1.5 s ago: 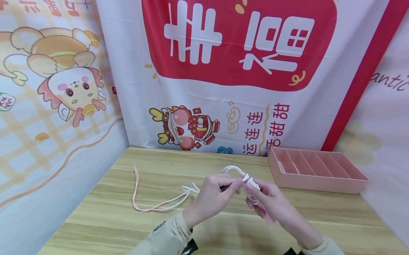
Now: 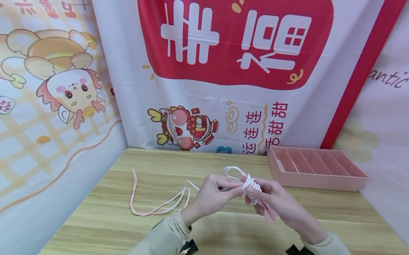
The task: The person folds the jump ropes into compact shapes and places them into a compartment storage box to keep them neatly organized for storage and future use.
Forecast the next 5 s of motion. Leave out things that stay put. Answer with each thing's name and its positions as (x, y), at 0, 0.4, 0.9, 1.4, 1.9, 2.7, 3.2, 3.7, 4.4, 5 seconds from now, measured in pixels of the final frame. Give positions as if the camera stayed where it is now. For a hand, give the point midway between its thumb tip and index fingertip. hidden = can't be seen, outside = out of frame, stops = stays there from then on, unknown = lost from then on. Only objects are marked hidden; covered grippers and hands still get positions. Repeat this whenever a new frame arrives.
pink and white jump rope: (252, 187) (252, 187) (252, 187) (254, 190) (256, 189) (261, 186) (259, 193) (250, 207) (243, 201) (244, 191)
left hand: (243, 187) (242, 188) (242, 188) (246, 191) (245, 190) (238, 186) (230, 186) (228, 182) (235, 187) (235, 186)
right hand: (242, 190) (243, 190) (242, 184) (241, 182) (245, 178) (251, 174) (247, 186) (239, 209) (228, 200) (234, 185)

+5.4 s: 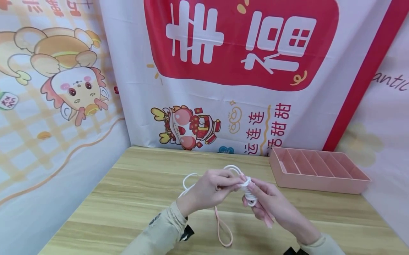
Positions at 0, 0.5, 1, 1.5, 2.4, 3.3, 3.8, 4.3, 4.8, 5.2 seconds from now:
pink and white jump rope: (249, 191) (253, 192) (254, 193) (257, 189) (261, 186) (260, 187) (260, 189) (261, 188) (263, 188) (255, 203)
left hand: (239, 186) (241, 190) (242, 192) (242, 189) (240, 185) (237, 190) (235, 190) (235, 189) (234, 189) (229, 187)
right hand: (241, 183) (242, 183) (243, 181) (247, 178) (250, 174) (251, 174) (249, 176) (251, 176) (252, 176) (241, 188)

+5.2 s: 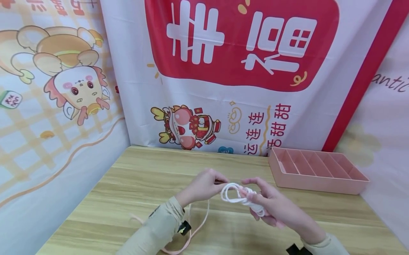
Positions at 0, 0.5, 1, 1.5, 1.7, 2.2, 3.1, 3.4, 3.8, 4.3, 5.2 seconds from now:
pink and white jump rope: (254, 203) (246, 210) (246, 199) (245, 192) (245, 192) (251, 195) (264, 185) (263, 185) (261, 188) (260, 193) (243, 214)
left hand: (229, 187) (233, 189) (237, 191) (239, 185) (238, 185) (243, 191) (233, 181) (232, 181) (232, 184) (231, 185) (225, 193)
right hand: (241, 188) (231, 202) (230, 195) (236, 182) (237, 181) (241, 185) (256, 170) (255, 171) (252, 177) (250, 186) (227, 208)

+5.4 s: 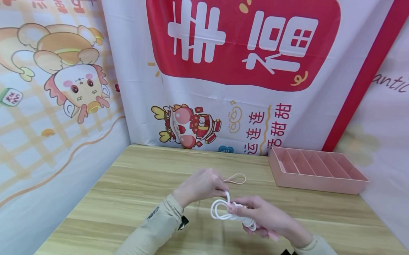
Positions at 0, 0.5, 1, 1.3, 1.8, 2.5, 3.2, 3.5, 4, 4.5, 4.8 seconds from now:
pink and white jump rope: (243, 216) (247, 213) (256, 199) (260, 196) (259, 196) (254, 198) (246, 205) (242, 207) (243, 198) (246, 190) (248, 188)
left hand: (225, 196) (225, 196) (226, 188) (229, 183) (228, 189) (229, 194) (230, 182) (233, 185) (235, 187) (236, 180) (237, 183)
right hand: (226, 209) (232, 210) (241, 194) (246, 188) (246, 191) (242, 191) (232, 195) (227, 199) (229, 190) (239, 178) (241, 177)

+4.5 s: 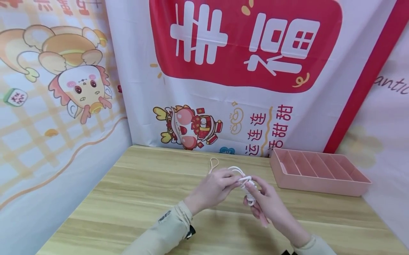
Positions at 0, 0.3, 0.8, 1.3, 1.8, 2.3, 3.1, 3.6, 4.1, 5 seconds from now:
pink and white jump rope: (249, 191) (251, 190) (251, 191) (253, 191) (253, 191) (257, 189) (262, 187) (262, 189) (265, 188) (267, 188)
left hand: (239, 182) (240, 185) (240, 185) (241, 186) (242, 186) (243, 187) (246, 187) (245, 187) (245, 189) (243, 190)
right hand: (242, 180) (244, 179) (245, 179) (244, 180) (245, 180) (248, 179) (251, 175) (251, 177) (253, 178) (258, 179)

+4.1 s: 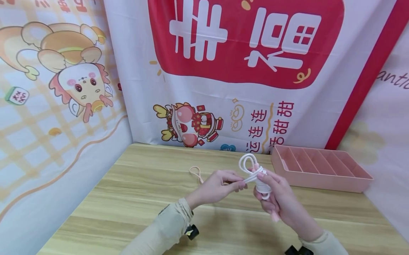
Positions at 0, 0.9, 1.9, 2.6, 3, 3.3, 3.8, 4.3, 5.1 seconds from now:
pink and white jump rope: (263, 183) (265, 183) (254, 203) (242, 206) (244, 202) (247, 201) (250, 194) (250, 192) (256, 185)
left hand: (243, 184) (241, 186) (235, 191) (237, 193) (238, 190) (240, 186) (243, 179) (243, 176) (245, 179)
right hand: (251, 173) (256, 174) (239, 193) (228, 202) (231, 194) (233, 191) (241, 182) (240, 180) (249, 177)

